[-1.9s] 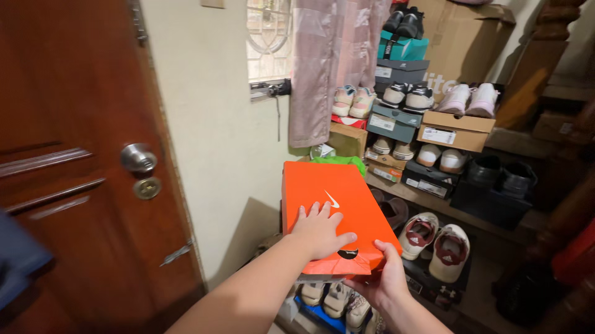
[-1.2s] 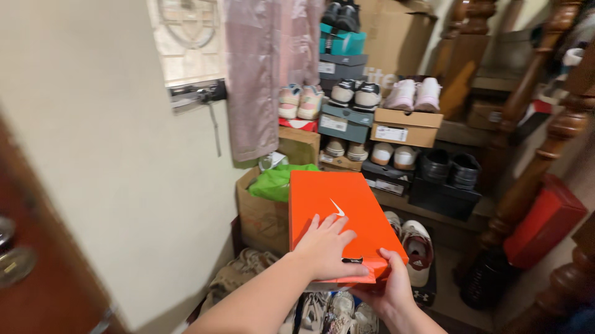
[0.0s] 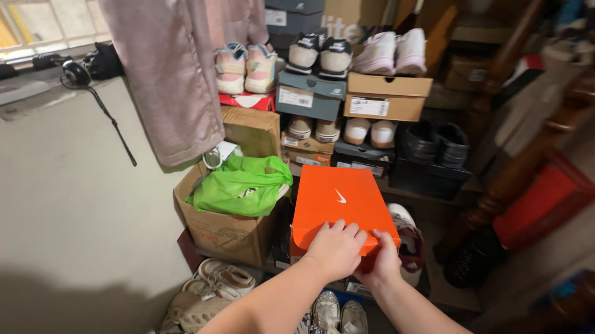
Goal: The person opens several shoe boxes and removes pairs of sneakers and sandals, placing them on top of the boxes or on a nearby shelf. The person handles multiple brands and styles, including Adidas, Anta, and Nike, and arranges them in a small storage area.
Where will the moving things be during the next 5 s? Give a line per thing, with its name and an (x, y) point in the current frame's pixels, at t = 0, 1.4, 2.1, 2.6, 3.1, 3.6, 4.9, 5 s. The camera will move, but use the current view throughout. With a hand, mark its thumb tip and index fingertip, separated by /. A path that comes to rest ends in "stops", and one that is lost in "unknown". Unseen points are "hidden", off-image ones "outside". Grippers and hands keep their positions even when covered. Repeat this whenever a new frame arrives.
orange Nike shoe box: (342, 210) (330, 194) (316, 203) (314, 202) (310, 204) (323, 202) (335, 221) (335, 221)
pair of cream lace-up sneakers: hidden (345, 199) (322, 190) (322, 191) (340, 183) (405, 167) (329, 179) (330, 179)
left hand: (356, 259)/(356, 240) (334, 188)/(327, 173) (265, 185)/(260, 181) (265, 194)/(259, 187) (269, 192)/(265, 180) (288, 197)/(283, 172) (297, 210)/(309, 225) (300, 211)/(313, 227)
right hand: (375, 232)/(362, 229) (383, 186)/(366, 193) (322, 217)/(327, 203) (327, 221)/(320, 215) (350, 178)/(346, 180) (432, 135)/(424, 149) (323, 197)/(340, 187) (325, 196)/(342, 186)

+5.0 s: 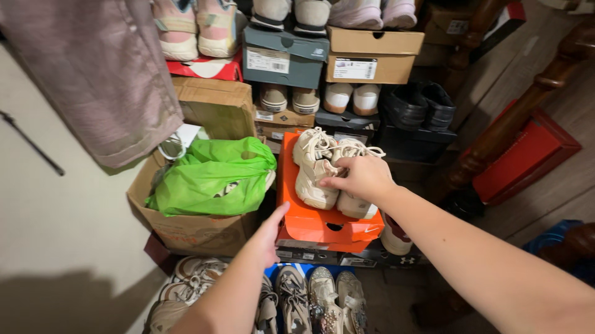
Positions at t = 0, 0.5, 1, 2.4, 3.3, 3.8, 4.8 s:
orange Nike shoe box: (328, 208) (348, 199) (433, 152) (477, 72) (450, 79) (454, 74) (465, 65)
pair of cream lace-up sneakers: (336, 173) (355, 163) (472, 106) (504, 14) (459, 22) (456, 20) (472, 15)
left hand: (289, 203)/(302, 216) (313, 198)/(303, 203) (409, 146)/(393, 153) (466, 53)/(435, 75) (435, 60)/(413, 72) (430, 65)/(407, 69) (419, 65)/(393, 29)
right hand: (321, 186)/(337, 170) (344, 179)/(360, 164) (463, 120)/(481, 96) (506, 19)/(516, 7) (465, 25)/(478, 7) (448, 36)/outside (446, 66)/(502, 11)

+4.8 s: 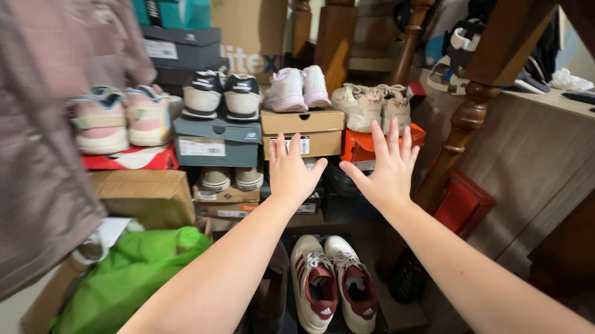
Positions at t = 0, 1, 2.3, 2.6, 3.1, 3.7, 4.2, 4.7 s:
left hand: (324, 163)/(295, 133) outside unknown
right hand: (343, 165)/(376, 122) outside unknown

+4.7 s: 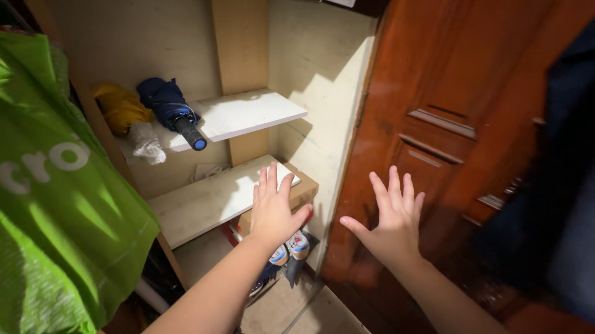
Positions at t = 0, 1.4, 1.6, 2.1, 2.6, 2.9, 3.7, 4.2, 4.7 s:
brown ANTA shoe box: (294, 193) (275, 227) (274, 221) (274, 219) (269, 220) (260, 225) (263, 238) (262, 241) (260, 254)
left hand: (308, 208)/(290, 175) (243, 246)/(241, 257) (243, 238)/(240, 249) (243, 235)/(240, 247) (244, 243)/(241, 254) (232, 242)/(233, 251) (242, 265)/(235, 279) (235, 274)/(243, 286) (232, 300)/(233, 305)
right hand: (342, 221)/(374, 174) (286, 231)/(293, 246) (282, 224)/(290, 240) (275, 218)/(281, 235) (281, 223)/(277, 232) (277, 226)/(272, 233) (290, 236)/(281, 253) (308, 235)/(289, 243) (305, 247)/(293, 257)

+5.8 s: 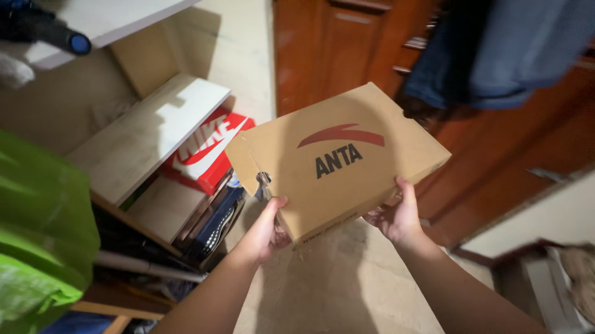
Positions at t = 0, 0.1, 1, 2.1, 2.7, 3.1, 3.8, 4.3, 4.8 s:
brown ANTA shoe box: (338, 163) (356, 172) outside outside outside outside outside outside outside
left hand: (284, 201)/(299, 213) (295, 204)/(307, 222) (459, 269)/(439, 276) outside outside outside outside outside outside
right hand: (399, 174)/(367, 186) (421, 195)/(392, 198) outside outside outside outside outside outside outside

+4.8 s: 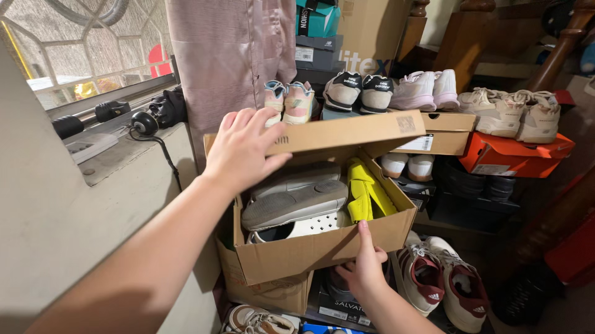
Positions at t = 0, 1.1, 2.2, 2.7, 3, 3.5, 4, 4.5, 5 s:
brown ANTA shoe box: (318, 209) (312, 184) (304, 194) (303, 195) (306, 195) (307, 200) stops
gray leather loafer: (294, 206) (295, 195) (284, 178) (282, 182) (293, 175) (307, 192) (298, 192) (322, 136) (322, 157)
gray leather loafer: (296, 179) (296, 179) (296, 179) (296, 179) (296, 179) (304, 171) (306, 131) (291, 162) (306, 191)
left hand: (286, 157)/(281, 128) (263, 103)/(266, 67) (282, 173)/(274, 153) (277, 188)/(270, 160) (279, 187)/(271, 160) (292, 159)/(282, 168) (279, 119)/(284, 149) (277, 142)/(275, 170) (286, 167)/(278, 194)
right hand: (362, 223)/(369, 244) (336, 212)/(335, 190) (327, 187)/(325, 170) (323, 198)/(314, 172) (336, 186)/(334, 169) (344, 180)/(338, 176) (333, 179)/(327, 173) (366, 134)/(366, 131) (354, 158)/(360, 151)

